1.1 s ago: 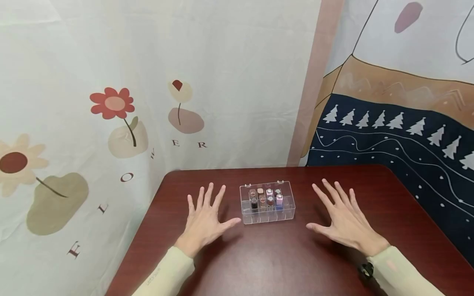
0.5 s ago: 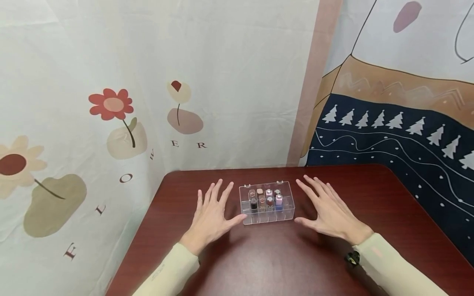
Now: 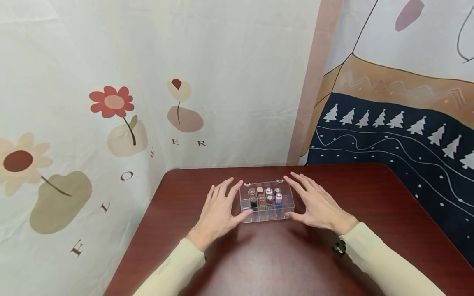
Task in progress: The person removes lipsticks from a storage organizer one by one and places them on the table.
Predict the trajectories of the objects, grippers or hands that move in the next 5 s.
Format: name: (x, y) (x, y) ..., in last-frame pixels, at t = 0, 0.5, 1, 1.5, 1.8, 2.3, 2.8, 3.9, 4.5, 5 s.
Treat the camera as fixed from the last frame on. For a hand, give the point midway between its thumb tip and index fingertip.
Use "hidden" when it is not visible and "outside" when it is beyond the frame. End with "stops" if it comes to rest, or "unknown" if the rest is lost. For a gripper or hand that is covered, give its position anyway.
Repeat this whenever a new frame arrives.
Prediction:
black lipstick with clear cap: (253, 202) (253, 202) (253, 202) (253, 202) (253, 202) (254, 199) (253, 199) (253, 199) (251, 195) (241, 186)
left hand: (241, 196) (246, 196) (250, 197) (250, 200) (249, 200) (248, 200) (248, 199) (248, 197) (244, 189) (233, 180)
right hand: (279, 196) (272, 195) (270, 195) (270, 196) (270, 195) (270, 195) (270, 196) (270, 196) (271, 196) (274, 197)

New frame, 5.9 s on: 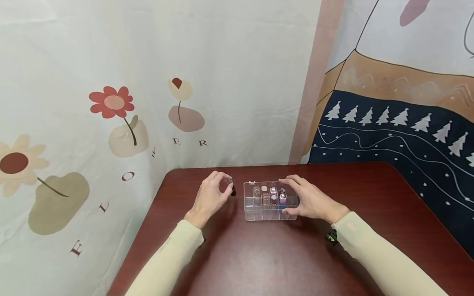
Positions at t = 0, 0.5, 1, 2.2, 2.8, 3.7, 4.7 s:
left hand: (224, 184) (226, 188) (227, 189) (243, 190) (254, 194) (260, 197) (261, 199)

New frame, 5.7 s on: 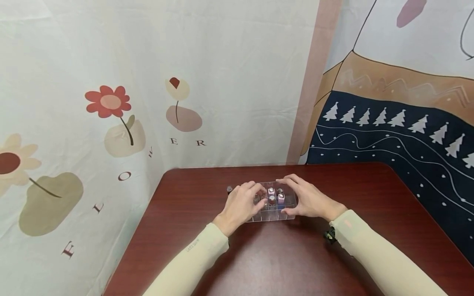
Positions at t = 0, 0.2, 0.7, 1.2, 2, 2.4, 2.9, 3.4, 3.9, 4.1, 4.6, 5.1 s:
rose-gold lipstick with clear cap: (263, 199) (263, 199) (262, 198) (258, 195) (242, 191) (232, 193) (223, 192) stops
left hand: (259, 197) (259, 197) (257, 195) (251, 192) (231, 187) (222, 186) (214, 187) (212, 189) (213, 191) (213, 191) (213, 189) (218, 185)

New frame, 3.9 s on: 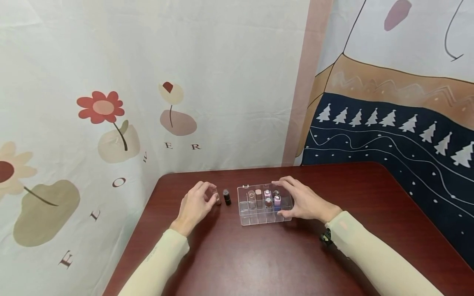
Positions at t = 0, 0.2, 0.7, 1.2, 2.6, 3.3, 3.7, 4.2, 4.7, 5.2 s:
left hand: (209, 194) (209, 194) (209, 193) (214, 188) (259, 200) (264, 202) stops

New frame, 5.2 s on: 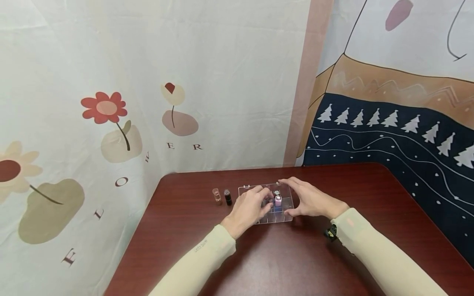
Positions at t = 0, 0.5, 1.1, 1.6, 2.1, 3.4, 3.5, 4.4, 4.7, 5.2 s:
silver lipstick with round cap: (270, 201) (270, 200) (266, 197) (260, 194) (250, 192) (220, 192) (217, 192) (207, 197) stops
left hand: (266, 202) (265, 199) (260, 195) (254, 192) (243, 189) (212, 189) (210, 190) (199, 193) stops

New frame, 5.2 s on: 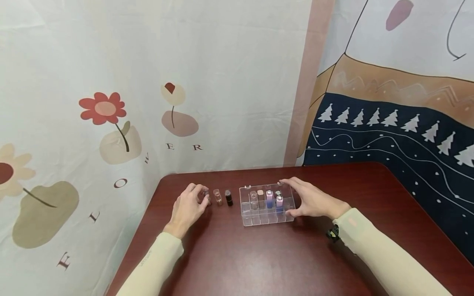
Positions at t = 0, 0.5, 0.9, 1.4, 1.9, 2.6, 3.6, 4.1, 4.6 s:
left hand: (200, 195) (199, 193) (204, 187) (231, 192) (251, 195) (270, 198) (274, 200) stops

